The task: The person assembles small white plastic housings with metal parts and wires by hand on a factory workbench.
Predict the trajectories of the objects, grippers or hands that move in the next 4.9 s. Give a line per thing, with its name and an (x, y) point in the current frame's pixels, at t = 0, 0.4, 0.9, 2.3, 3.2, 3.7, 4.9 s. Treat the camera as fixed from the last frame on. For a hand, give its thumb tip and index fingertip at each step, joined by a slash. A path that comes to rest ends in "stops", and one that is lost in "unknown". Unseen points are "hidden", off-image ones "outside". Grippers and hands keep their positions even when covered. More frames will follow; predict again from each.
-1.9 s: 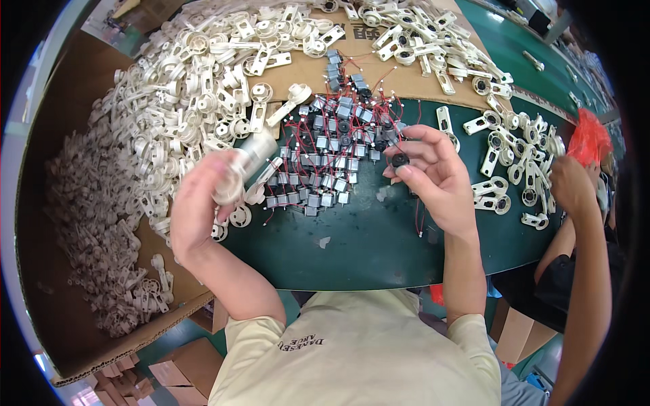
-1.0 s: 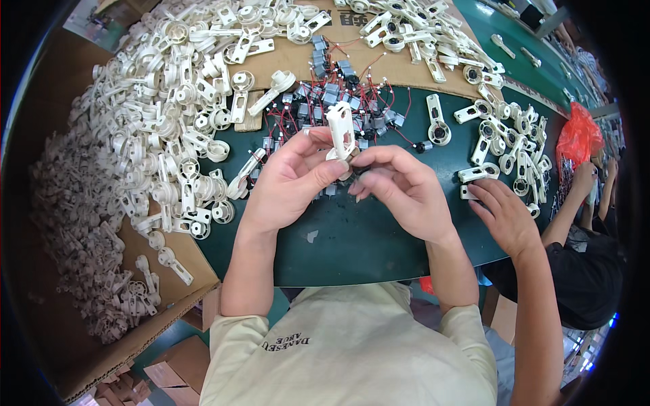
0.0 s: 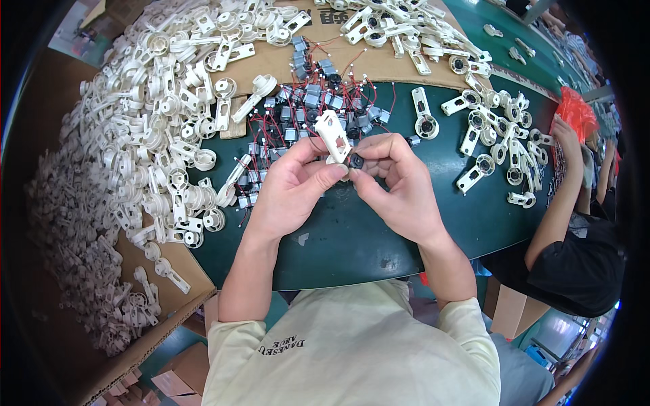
white plastic housing: (334, 142) (327, 137) (324, 140) (332, 131) (420, 110) (459, 103) (459, 103)
small motor with red wires: (355, 161) (346, 160) (335, 166) (354, 156) hidden hidden hidden
white plastic housing: (254, 96) (254, 96) (254, 96) (254, 96) (257, 86) (212, 79) (299, 120)
small motor with red wires: hidden hidden hidden hidden (408, 176) (398, 174) (363, 177)
left hand: (339, 167)/(341, 144) (345, 165)/(340, 138) (341, 166)/(342, 141) (349, 166)/(344, 143) (258, 88)/(241, 76) (228, 82)/(213, 63) (287, 150)/(294, 116)
right hand: (354, 176)/(365, 156) (354, 174)/(356, 155) (354, 169)/(353, 147) (365, 158)/(357, 140) (456, 113)/(460, 103) (391, 184)/(392, 165) (358, 185)/(350, 168)

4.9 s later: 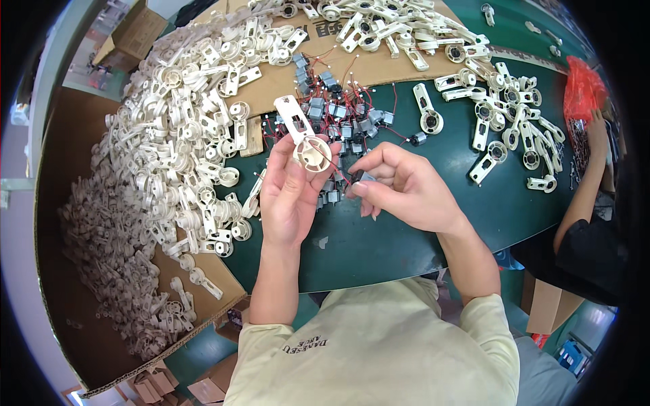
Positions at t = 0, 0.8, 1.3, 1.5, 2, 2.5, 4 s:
white plastic housing: (303, 134) (342, 142) (345, 146) (344, 143) (313, 145) (331, 146) hidden
small motor with red wires: (363, 180) (360, 165) (364, 162) (365, 161) (333, 166) (342, 172) hidden
white plastic housing: (240, 124) (240, 124) (240, 124) (240, 124) (240, 124) (240, 124) (244, 110)
left hand: (292, 162)/(299, 132) (349, 183)/(340, 144) (357, 183)/(346, 147) (357, 182)/(348, 146) (339, 169)/(332, 144) (346, 171)/(344, 147) (254, 111)/(235, 110)
right hand: (362, 187)/(355, 172) (363, 178)/(361, 156) (365, 175)/(367, 159) (363, 169)/(368, 156) (363, 178)/(355, 154) (360, 174)/(360, 163) (421, 146)/(421, 133)

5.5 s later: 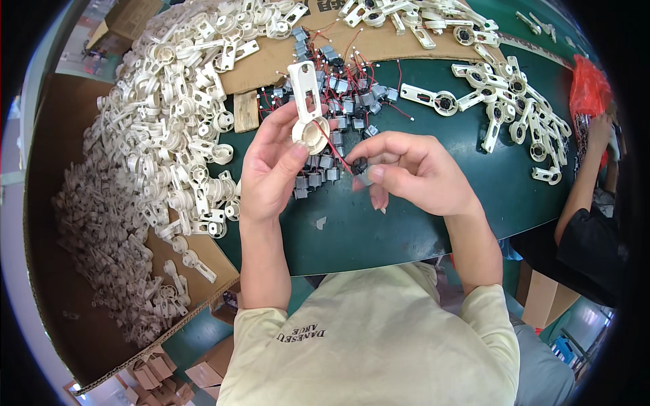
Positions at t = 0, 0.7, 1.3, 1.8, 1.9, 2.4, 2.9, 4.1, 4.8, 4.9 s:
white plastic housing: (308, 108) (344, 120) (344, 118) (335, 109) (335, 111) (327, 121) (332, 116) (343, 120) (449, 82) (461, 76)
small motor with red wires: (361, 168) (363, 144) (365, 137) (358, 136) (353, 139) (343, 144) (350, 137) (360, 141) (451, 99) (466, 94)
left hand: (302, 145)/(298, 99) (345, 163)/(339, 117) (358, 161)/(347, 123) (348, 153)/(343, 117) (352, 151)/(347, 118) (349, 147)/(351, 122) (355, 145)/(351, 118) (358, 151)/(346, 130) (237, 116)/(221, 111) (229, 117)/(214, 115)
right hand: (372, 171)/(351, 159) (367, 155)/(359, 139) (369, 152)/(367, 130) (366, 149)/(369, 130) (363, 151)/(363, 130) (364, 143)/(357, 124) (368, 132)/(363, 120) (363, 144)/(358, 122) (449, 94)/(455, 93) (466, 90)/(478, 88)

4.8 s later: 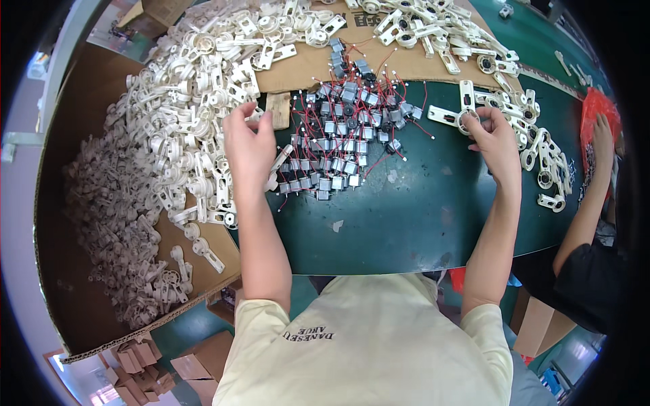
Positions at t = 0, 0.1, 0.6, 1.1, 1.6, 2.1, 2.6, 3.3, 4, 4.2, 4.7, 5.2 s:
small motor with red wires: (468, 122) (482, 118) hidden hidden hidden hidden hidden hidden hidden hidden hidden hidden
white plastic housing: hidden hidden hidden (258, 106) (256, 109) (322, 109) (348, 121) (351, 128) (346, 124) (350, 124) (359, 127) (364, 132)
small motor with red wires: (415, 113) (415, 113) (415, 113) (410, 116) (427, 135) (403, 141) (386, 169) (386, 163) (386, 164) (390, 173) (384, 153) (386, 153)
left hand: (268, 114)/(252, 107) (259, 114)/(244, 110) (255, 93)/(245, 88) (251, 109)/(239, 112) (262, 120)/(242, 116) (304, 129)/(316, 107) (327, 137)/(335, 137) (345, 148)/(343, 118) (354, 153)/(343, 128) (357, 154)/(346, 131) (367, 160)/(344, 118) (376, 168)/(357, 125)
right hand: (467, 117)/(472, 117) (482, 115)/(494, 114) (413, 138)/(419, 129) (412, 126)/(413, 108) (424, 140)/(426, 126) (403, 148)/(392, 120) (381, 185)/(381, 160) (388, 166)/(387, 151) (384, 173)/(378, 145) (384, 185)/(374, 160) (384, 165)/(385, 146) (381, 166)/(386, 150)

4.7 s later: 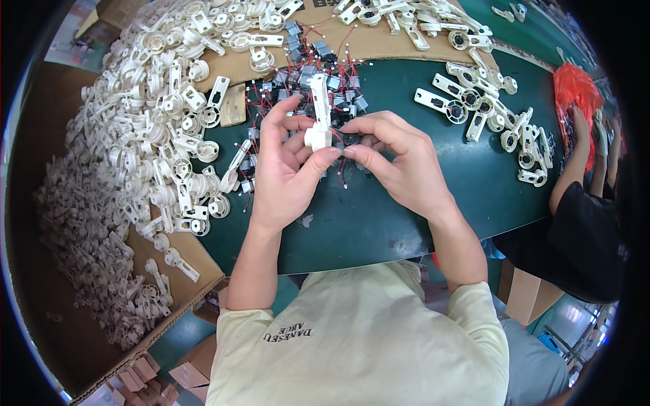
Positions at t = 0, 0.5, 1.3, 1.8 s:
white plastic housing: (321, 114) (327, 119) (305, 123) (315, 126)
small motor with red wires: (351, 140) (352, 141) (327, 143) (330, 153)
left hand: (333, 150)/(304, 105) (343, 158)/(319, 112) (332, 154)/(328, 117) (338, 161)/(329, 125)

